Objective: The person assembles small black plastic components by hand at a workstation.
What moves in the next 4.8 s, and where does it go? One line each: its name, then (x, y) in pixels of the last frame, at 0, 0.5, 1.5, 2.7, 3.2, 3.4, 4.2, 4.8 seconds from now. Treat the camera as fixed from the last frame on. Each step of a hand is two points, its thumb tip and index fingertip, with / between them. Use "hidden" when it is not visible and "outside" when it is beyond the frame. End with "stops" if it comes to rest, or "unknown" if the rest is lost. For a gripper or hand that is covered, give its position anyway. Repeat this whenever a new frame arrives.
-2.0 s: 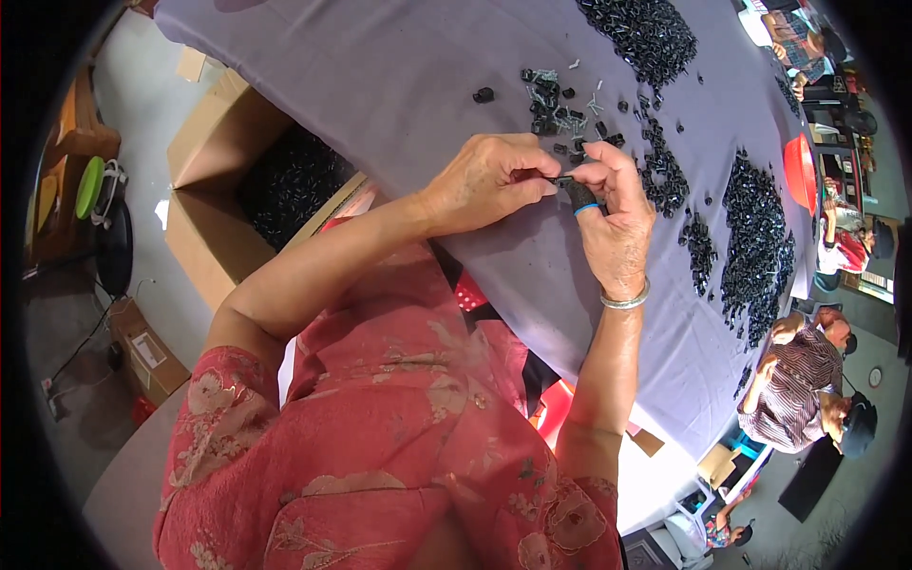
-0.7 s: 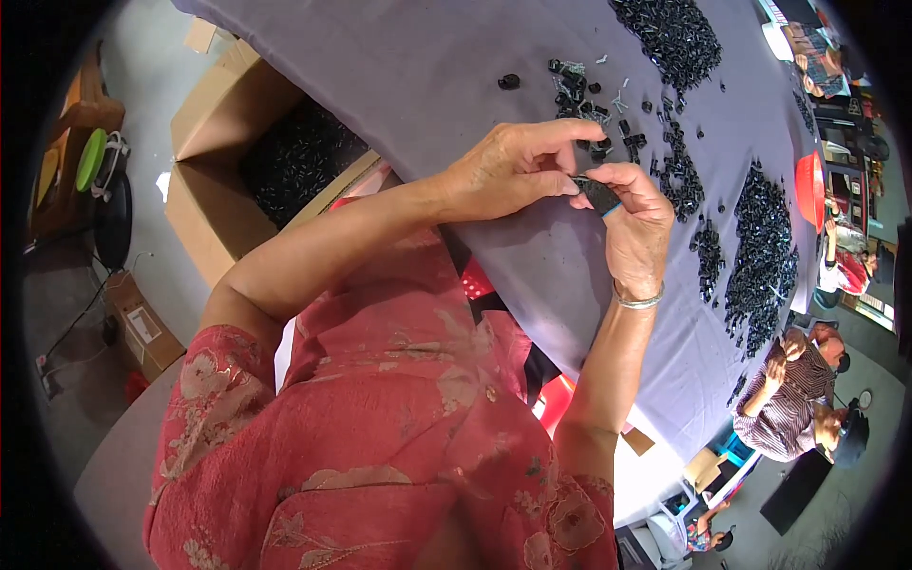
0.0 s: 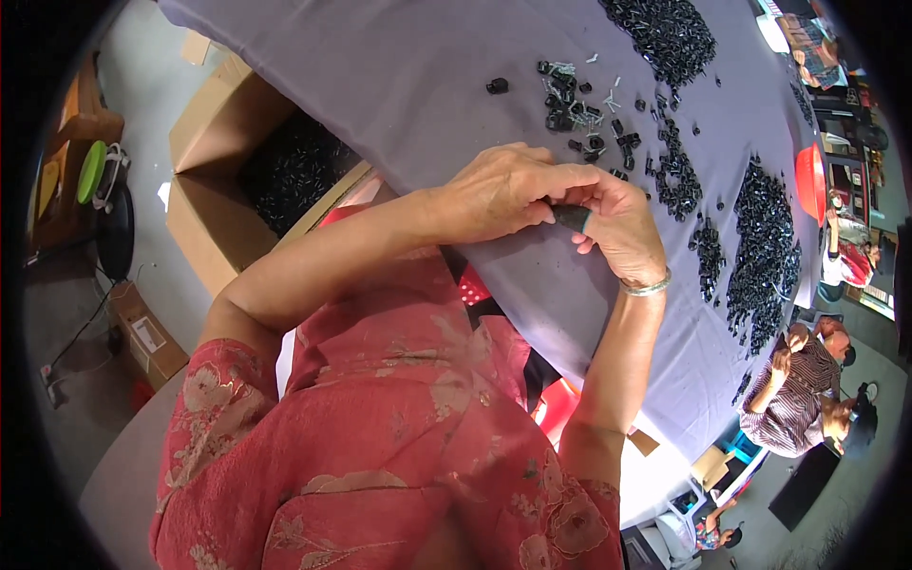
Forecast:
black plastic component: (550, 208) (550, 206) (550, 204) hidden (429, 60) stops
left hand: (545, 211)/(597, 181) (538, 209)/(581, 194) (532, 202)/(578, 183) (467, 53)/(473, 44) (531, 138)/(548, 123) (533, 151)/(547, 138) (550, 181)/(561, 171) (554, 186)/(565, 177)
right hand: (572, 213)/(560, 188) (568, 222)/(552, 199) (572, 225)/(552, 200) (684, 218)/(671, 220) (629, 216)/(632, 200) (625, 212)/(628, 189) (642, 204)/(641, 194) (618, 241)/(618, 226)

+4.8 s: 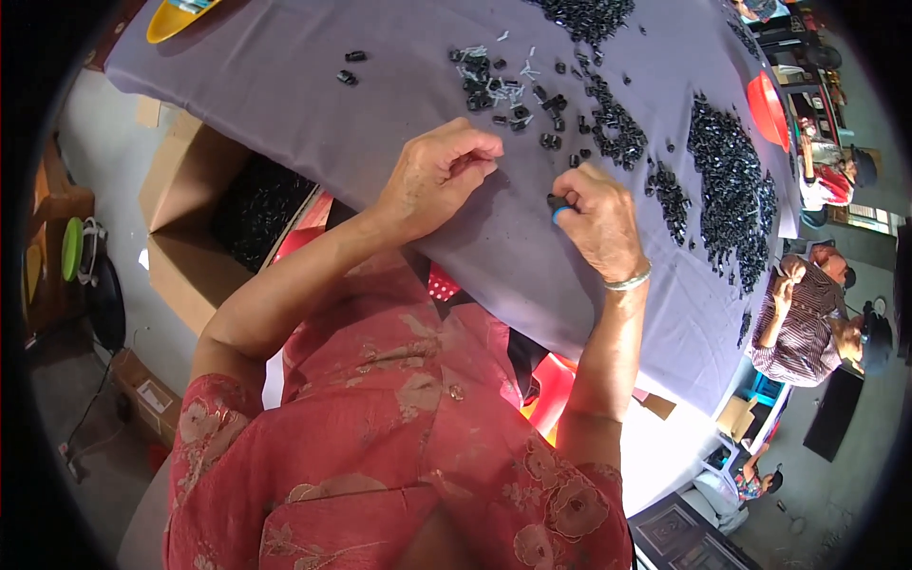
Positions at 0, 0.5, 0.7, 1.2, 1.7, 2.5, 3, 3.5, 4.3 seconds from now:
black plastic component: hidden (492, 149) (474, 119) (474, 121) (483, 130) (492, 138) (487, 130) (474, 114) (484, 122)
left hand: (488, 164)/(495, 153) (486, 156)/(496, 143) (472, 133)/(481, 121) (473, 133)/(477, 121) (482, 142)/(484, 126) (484, 149)/(489, 136) (477, 140)/(483, 128) (471, 124)/(472, 113) (477, 133)/(478, 119)
right hand: (568, 204)/(564, 189) (516, 169)/(501, 147) (557, 144)/(549, 122) (547, 125)/(544, 112) (550, 135)/(543, 116) (514, 148)/(511, 127) (517, 138)/(505, 109) (547, 133)/(536, 113) (533, 141)/(522, 117)

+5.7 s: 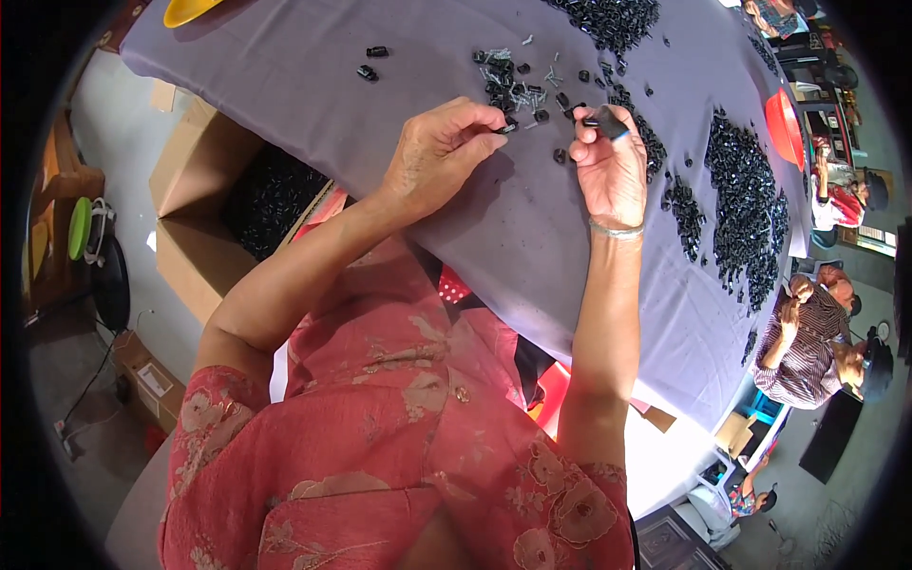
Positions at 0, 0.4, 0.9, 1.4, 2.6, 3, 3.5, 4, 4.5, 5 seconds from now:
black plastic component: (506, 128) (508, 130) (507, 131) (508, 132) (518, 135) (517, 138) (515, 143) (519, 147) (513, 171) (501, 180)
left hand: (498, 141)/(500, 126) (498, 142)/(501, 128) (498, 142)/(500, 130) (501, 143)/(503, 131) (498, 145)/(507, 131) (500, 148)/(507, 133) (505, 151)/(509, 133) (507, 160)/(524, 102) (501, 176)/(537, 124) (493, 189)/(539, 137)
right hand: (616, 118)/(604, 109) (597, 123)/(601, 107) (604, 124)/(600, 101) (591, 149)/(578, 123) (546, 138)/(542, 125) (545, 140)/(539, 122) (544, 145)/(534, 128) (543, 147)/(536, 132) (532, 177)/(519, 160) (536, 191)/(507, 165)

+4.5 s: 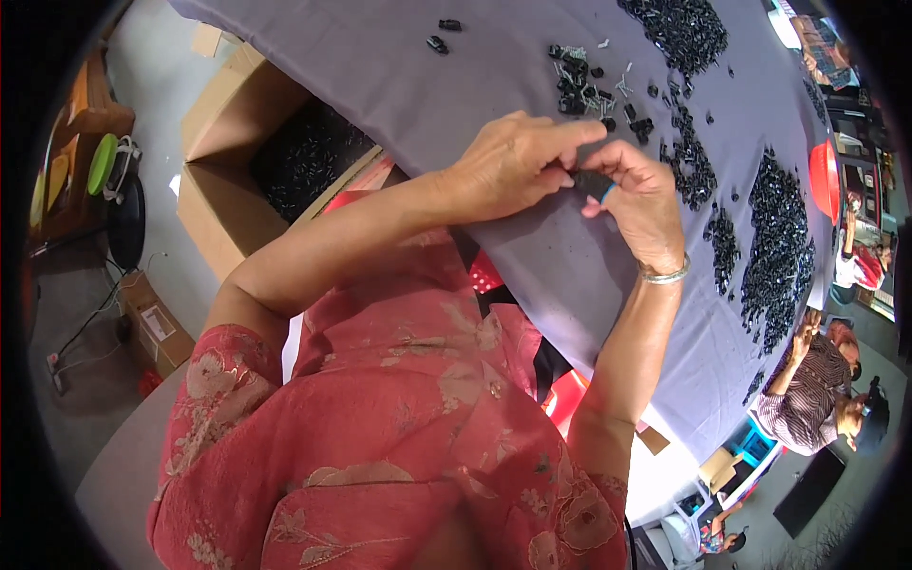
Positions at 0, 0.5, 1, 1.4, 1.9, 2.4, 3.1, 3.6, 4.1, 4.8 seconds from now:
black plastic component: (573, 174) (559, 180) (559, 180) (477, 55) stops
black plastic component: hidden hidden hidden hidden hidden hidden hidden (575, 143) (564, 125) (569, 131)
left hand: (558, 176)/(606, 132) (549, 188)/(605, 145) (544, 183)/(580, 155) (478, 60)/(493, 34) (519, 103)/(539, 89) (526, 108)/(535, 100) (525, 111)/(540, 101) (565, 155)/(576, 134) (562, 138)/(570, 125) (564, 139)/(567, 131)
right hand: (590, 183)/(580, 164) (589, 198)/(565, 166) (576, 181)/(580, 179) (664, 145)/(659, 139) (650, 146)/(649, 137) (636, 178)/(631, 152) (595, 141)/(589, 126) (585, 161)/(579, 137) (632, 142)/(626, 126) (621, 135)/(617, 127)

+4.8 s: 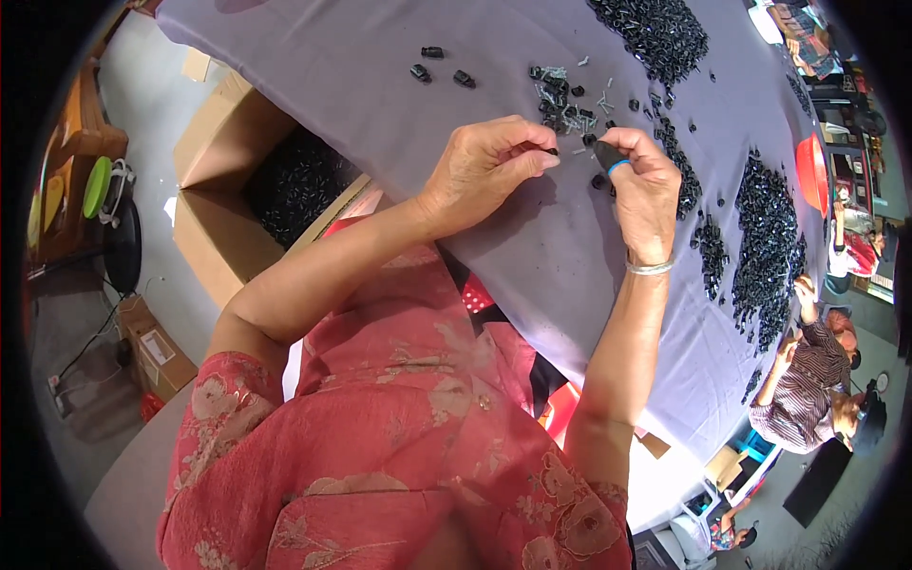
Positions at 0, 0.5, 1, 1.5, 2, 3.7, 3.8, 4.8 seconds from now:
black plastic component: (551, 151) (566, 160) (563, 158) (557, 157) (556, 141) (566, 149) (566, 151) (562, 168)
left hand: (547, 160)/(549, 151) (553, 166)/(561, 157) (555, 165)/(559, 155) (550, 160)/(556, 151) (551, 151)/(549, 141) (551, 159)/(557, 144) (553, 160)/(558, 145) (556, 178)/(569, 136)
right hand: (603, 150)/(599, 143) (579, 155)/(581, 148) (579, 154)/(581, 150) (576, 163)/(577, 148) (646, 152)/(642, 141) (581, 150)/(580, 138) (581, 150)/(581, 138) (574, 166)/(571, 153)

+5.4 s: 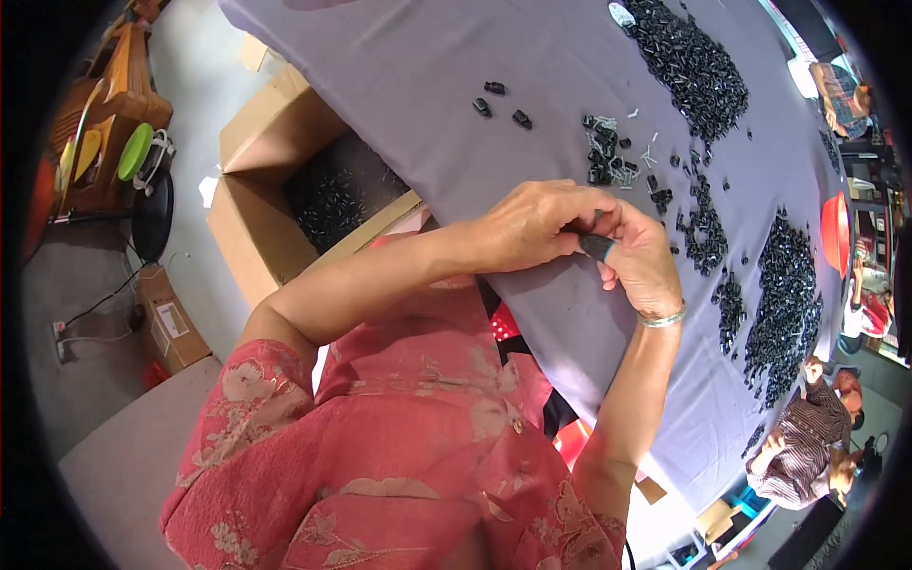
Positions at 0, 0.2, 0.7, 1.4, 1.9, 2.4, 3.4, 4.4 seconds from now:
black plastic component: (579, 239) (577, 235) (574, 234) (516, 133) (519, 125) (521, 115) stops
left hand: (574, 243)/(615, 207) (566, 242)/(611, 210) (560, 235)/(601, 214) (513, 140)/(529, 127) (541, 155)/(568, 141) (560, 183)/(576, 172) (584, 224)/(589, 219) (586, 215)/(594, 204)
right hand: (599, 245)/(588, 222) (601, 248)/(585, 224) (590, 250)/(580, 226) (760, 245)/(743, 236) (737, 257)/(708, 275) (681, 262)/(679, 240) (647, 212)/(641, 191) (615, 209)/(610, 199)

